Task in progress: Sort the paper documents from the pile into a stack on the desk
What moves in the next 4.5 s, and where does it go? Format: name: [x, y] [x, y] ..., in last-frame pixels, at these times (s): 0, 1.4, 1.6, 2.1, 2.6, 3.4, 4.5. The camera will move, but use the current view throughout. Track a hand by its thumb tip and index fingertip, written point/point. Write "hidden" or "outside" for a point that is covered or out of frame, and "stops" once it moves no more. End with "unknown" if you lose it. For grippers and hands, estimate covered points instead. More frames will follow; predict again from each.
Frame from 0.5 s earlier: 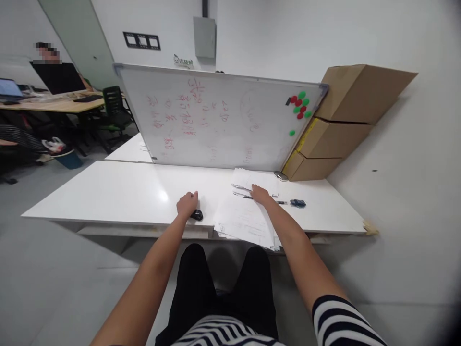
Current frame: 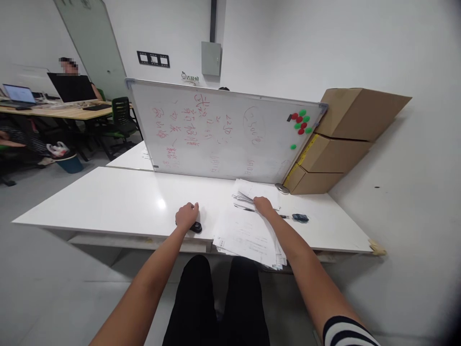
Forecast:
white paper sheets: hidden [257, 221] [252, 223] [252, 218] [247, 225] [242, 221] [245, 215]
left hand: [197, 204]/[195, 211] [191, 200]/[195, 204] [212, 207]/[213, 202] [240, 220]/[237, 216] [236, 224]/[235, 220] [231, 223]/[230, 221] [223, 222]/[221, 219]

